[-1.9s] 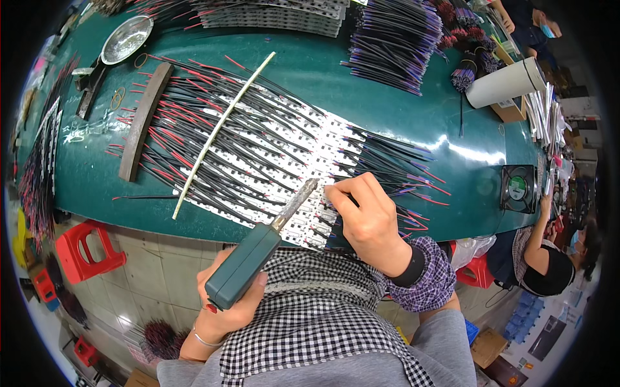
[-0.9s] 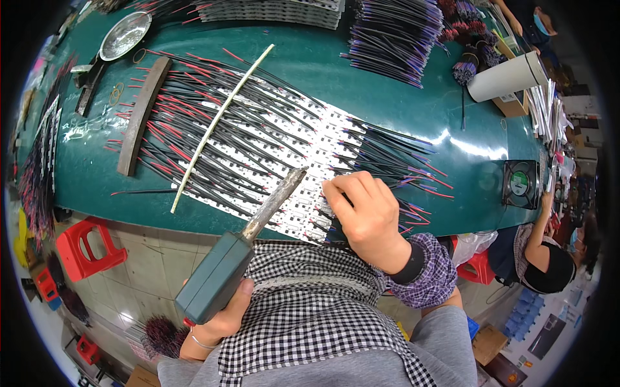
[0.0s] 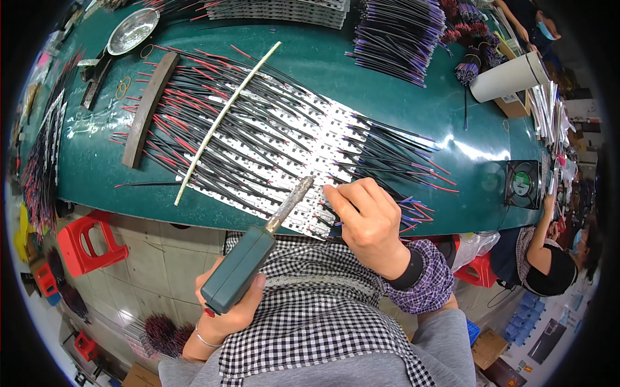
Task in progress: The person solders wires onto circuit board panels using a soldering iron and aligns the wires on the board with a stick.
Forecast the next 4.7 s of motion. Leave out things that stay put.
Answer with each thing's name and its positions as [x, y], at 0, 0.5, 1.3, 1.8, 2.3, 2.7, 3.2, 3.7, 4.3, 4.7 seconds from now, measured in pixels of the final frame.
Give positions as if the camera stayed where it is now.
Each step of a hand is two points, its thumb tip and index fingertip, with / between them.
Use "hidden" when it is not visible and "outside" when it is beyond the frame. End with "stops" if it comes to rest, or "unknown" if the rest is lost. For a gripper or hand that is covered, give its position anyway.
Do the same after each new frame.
green soldering iron gun: [254, 246] [267, 245] [263, 251] [263, 253] [239, 252] [250, 254] [264, 255] [252, 260] [270, 261] [240, 268]
left hand: [259, 280]/[253, 264] [265, 279]/[261, 266] [261, 281]/[258, 269] [260, 286]/[260, 278] [253, 284]/[245, 272] [256, 285]/[250, 273] [260, 286]/[259, 278] [256, 292]/[252, 279] [262, 292]/[259, 285] [251, 297]/[245, 285]
right hand: [349, 209]/[332, 187] [344, 209]/[330, 190] [346, 208]/[331, 193] [340, 212]/[330, 193] [347, 214]/[332, 179] [347, 222]/[327, 200] [345, 222]/[326, 201] [344, 220]/[327, 202] [334, 221]/[325, 205] [335, 221]/[327, 206]

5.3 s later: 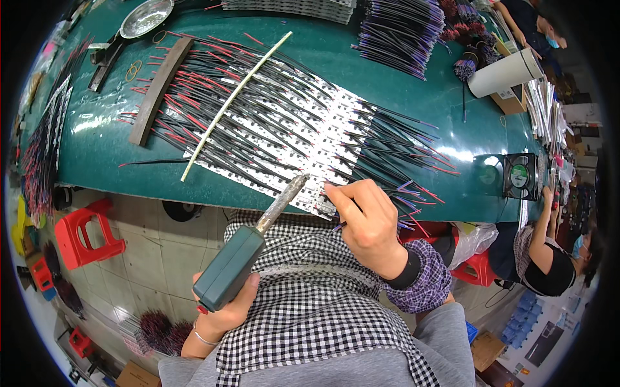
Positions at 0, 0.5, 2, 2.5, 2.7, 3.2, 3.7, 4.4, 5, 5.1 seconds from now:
green soldering iron gun: [245, 245] [264, 248] [269, 253] [238, 253] [234, 250] [251, 257] [260, 258] stops
left hand: [253, 279]/[247, 267] [259, 281]/[258, 266] [263, 286]/[259, 276] [251, 291]/[248, 278] [248, 284]/[243, 271] [254, 287]/[249, 276] [257, 289]/[255, 281] stops
right hand: [341, 207]/[331, 184] [343, 208]/[328, 194] [332, 212]/[326, 197] [338, 221]/[337, 208] [335, 206]/[325, 181] [336, 220]/[321, 204] [334, 220]/[322, 207] [336, 218]/[323, 206] [327, 228]/[320, 210] [328, 227]/[319, 209]

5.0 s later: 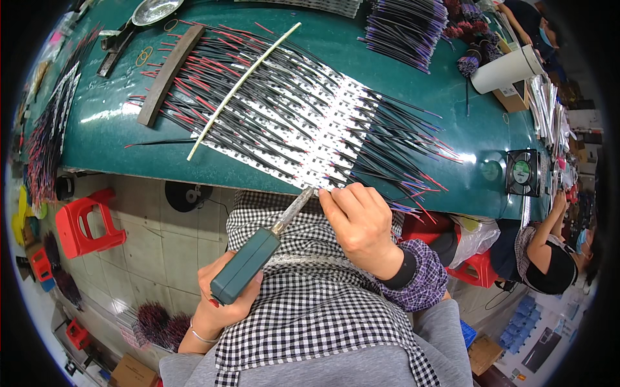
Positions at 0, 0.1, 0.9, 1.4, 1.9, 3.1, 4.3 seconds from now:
green soldering iron gun: [261, 246] [260, 246] [222, 235] [254, 239] [253, 239] [137, 82] [125, 86]
thin white stick: [234, 86] [234, 86] [234, 86] [234, 86] [234, 86] [234, 86] [229, 155]
left hand: [257, 275]/[254, 269] [257, 275]/[254, 270] [234, 272]/[221, 242] [254, 269]/[250, 261] [252, 272]/[249, 262] [116, 85]/[122, 103] [205, 228]/[209, 212]
right hand: [332, 213]/[326, 193] [332, 212]/[325, 193] [336, 205]/[326, 191] [340, 200]/[326, 191] [342, 198]/[329, 191] [305, 202]/[333, 146] [348, 179]/[355, 141]

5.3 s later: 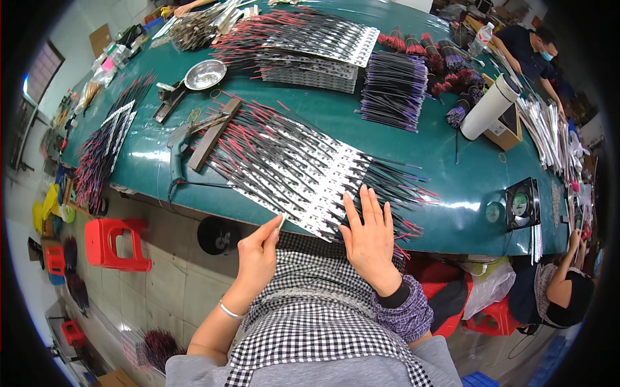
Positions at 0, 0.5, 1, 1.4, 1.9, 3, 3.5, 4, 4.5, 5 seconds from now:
thin white stick: [294, 196] [344, 181] [375, 222] [257, 207] [267, 129] [254, 123] [244, 137] stops
handful of black wires with purple tips: hidden hidden hidden hidden hidden hidden [387, 92] [392, 82] [390, 120] [365, 135]
single black wire with red tip: hidden [374, 239] [381, 122] [381, 122] hidden hidden hidden hidden hidden hidden
left hand: [273, 231]/[278, 218] [305, 241]/[318, 214] [320, 277]/[344, 247] [219, 238]/[230, 218] [252, 179]/[256, 158] [243, 166]/[242, 152] [226, 163]/[223, 151] [209, 165]/[208, 152] [221, 183]/[226, 168] [137, 368]/[146, 340]
right hand: [341, 227]/[347, 196] [345, 248]/[344, 231] [348, 197]/[362, 163] [371, 233]/[382, 183] [326, 168]/[348, 140] [375, 94]/[378, 74] [373, 89]/[374, 86] [385, 71]/[387, 66] [380, 107]/[389, 97] [355, 128]/[360, 118]

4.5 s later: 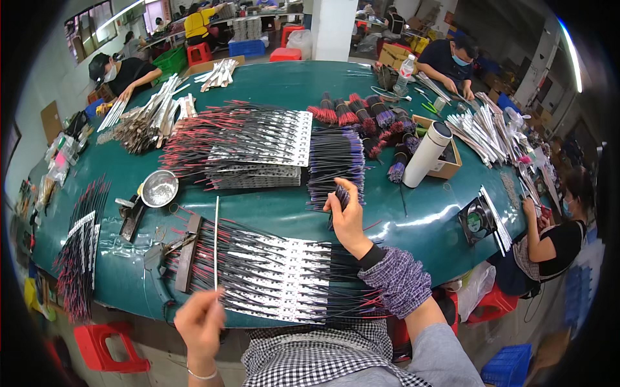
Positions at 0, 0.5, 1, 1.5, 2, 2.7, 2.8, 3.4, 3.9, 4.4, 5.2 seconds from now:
handful of black wires with purple tips: [339, 204] [320, 221] [314, 224] [320, 227] [321, 226] [324, 226] stops
left hand: [214, 306]/[214, 294] outside outside outside outside outside outside outside/[323, 376] outside outside/[315, 372] outside
right hand: [328, 194]/[333, 182] [310, 217]/[312, 208] [310, 224]/[309, 212] [316, 226]/[312, 213] [316, 227]/[312, 213] [311, 219]/[314, 215] [313, 219]/[317, 215] [313, 216]/[316, 213] [315, 221]/[317, 219] stops

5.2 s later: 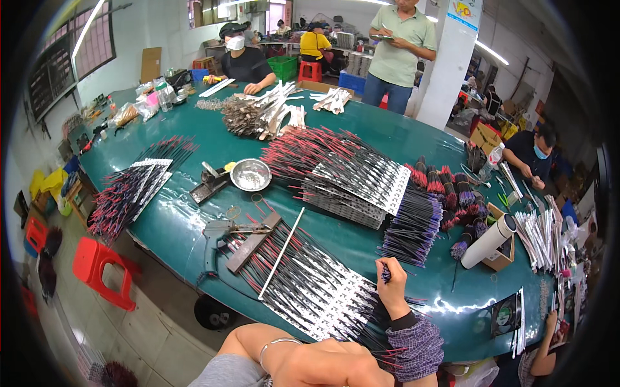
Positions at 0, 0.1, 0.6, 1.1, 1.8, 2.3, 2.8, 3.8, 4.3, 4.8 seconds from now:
handful of black wires with purple tips: [386, 274] [384, 274] [389, 273] [410, 271] [415, 270] [417, 273] [415, 266] [405, 276] [409, 274] [416, 275]
left hand: outside outside outside outside outside outside/[371, 380] outside outside outside [316, 339]/[349, 363]
right hand: [377, 265]/[379, 262] [376, 265]/[379, 263] [379, 262]/[382, 262] [401, 258]/[396, 260] [410, 255]/[407, 257] [413, 257]/[408, 258] [408, 253]/[403, 253] [397, 259]/[397, 260] [408, 258]/[403, 262] [412, 261]/[411, 265]

